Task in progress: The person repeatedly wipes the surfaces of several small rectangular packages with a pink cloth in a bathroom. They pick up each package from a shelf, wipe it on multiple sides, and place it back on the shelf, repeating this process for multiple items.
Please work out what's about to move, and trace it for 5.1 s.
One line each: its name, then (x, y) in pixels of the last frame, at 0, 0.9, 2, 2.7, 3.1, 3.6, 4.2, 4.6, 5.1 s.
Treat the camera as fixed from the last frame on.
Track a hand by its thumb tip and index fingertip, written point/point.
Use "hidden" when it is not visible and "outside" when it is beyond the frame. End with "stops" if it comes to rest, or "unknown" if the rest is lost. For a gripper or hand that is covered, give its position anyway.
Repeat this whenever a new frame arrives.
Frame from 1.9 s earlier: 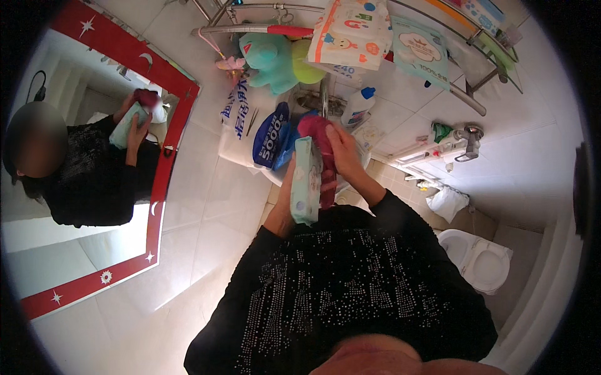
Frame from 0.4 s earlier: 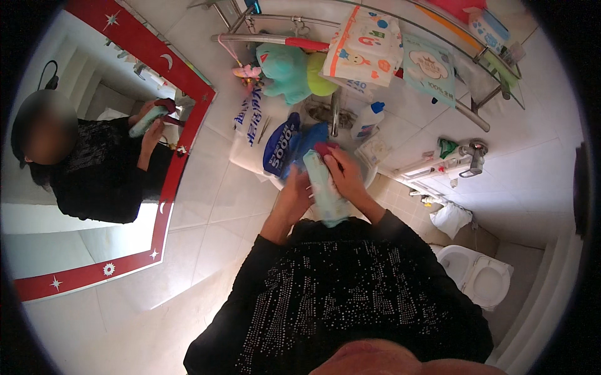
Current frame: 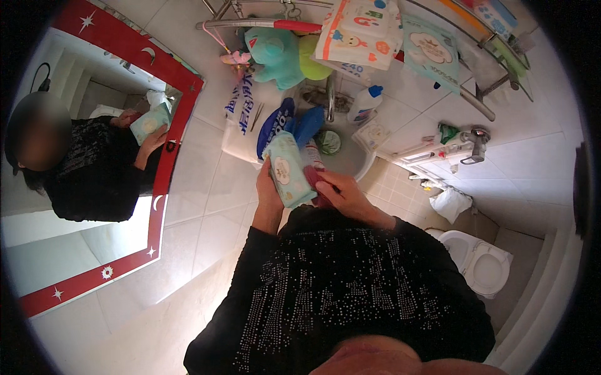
dark pink cloth: (317, 186) (296, 137) (303, 148) (308, 182) (296, 159) (317, 129) (327, 157) (304, 134) (314, 136)
thick mint-green wipes pack: (288, 170) (286, 174) (288, 172) (267, 155) (297, 148) (299, 161) (271, 145) (290, 169) (291, 168)
left hand: (271, 158)/(286, 149) (267, 151)/(295, 137) (264, 167)/(280, 155) (249, 151)/(255, 140) (288, 149)/(298, 138) (284, 160)/(293, 149) (271, 158)/(269, 141) (290, 173)/(292, 158) (287, 174)/(291, 160)
right hand: (321, 181)/(316, 173) (297, 170)/(292, 155) (304, 138)/(296, 138) (301, 178)/(303, 169) (301, 184)/(297, 161) (310, 123)/(306, 117) (321, 168)/(322, 150) (307, 151)/(309, 133) (317, 144)/(318, 129)

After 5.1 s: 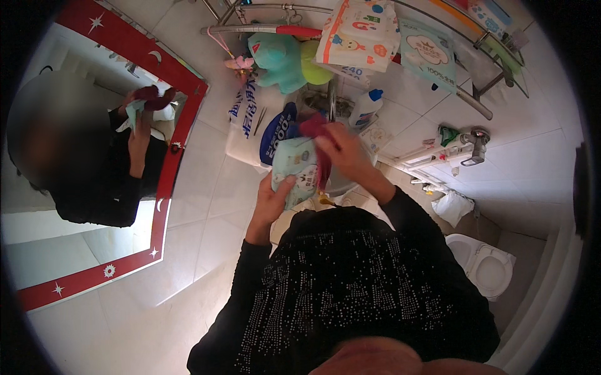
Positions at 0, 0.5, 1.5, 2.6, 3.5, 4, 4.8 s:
dark pink cloth: (317, 139) (335, 140) (308, 171) (292, 137) (423, 147) (425, 125) (371, 229)
thick mint-green wipes pack: (295, 170) (280, 157) (263, 99) (239, 16) stops
flat mint-green packets: (428, 54) (428, 54) (428, 54) (428, 54) (428, 54) (429, 56) (347, 166)
left hand: (291, 176)/(294, 164) (268, 160)/(279, 149) (234, 100)/(250, 92) (221, 26)/(221, 31) (400, 110)/(419, 80) (413, 87)/(434, 70) (328, 166)/(319, 141)
right hand: (320, 146)/(321, 133) (331, 129)/(328, 125) (300, 140)/(290, 143) (282, 109)/(275, 106) (446, 119)/(422, 115) (447, 90)/(434, 90) (367, 208)/(366, 209)

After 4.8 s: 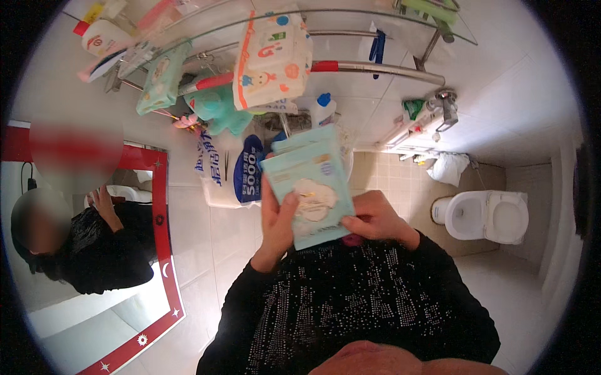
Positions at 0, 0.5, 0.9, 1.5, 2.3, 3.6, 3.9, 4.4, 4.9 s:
dark pink cloth: (353, 240) (281, 225) (205, 138) (206, 121) (198, 110) (375, 190) (357, 171) (353, 188) (305, 206)
flat mint-green packets: (309, 190) (214, 187) (157, 95) (160, 81) (151, 70) (151, 51) stops
small white tissue pack: (342, 140) (342, 140) (342, 140) (342, 140) (342, 140) (342, 140) (342, 140) (337, 155) (259, 187)
left hand: (293, 195)/(279, 171) (203, 184)/(197, 166) (144, 118)/(146, 105) (137, 97)/(141, 98) (146, 92)/(132, 87) (187, 160)/(172, 152) (329, 158)/(319, 147) (330, 164)/(321, 157) (245, 200)/(232, 185)
right hand: (342, 223)/(343, 221) (251, 202)/(256, 198) (178, 93)/(181, 105) (186, 78)/(184, 88) (179, 70)/(186, 75) (364, 168)/(374, 161) (349, 147)/(357, 145) (344, 170)/(345, 167) (290, 201)/(281, 183)

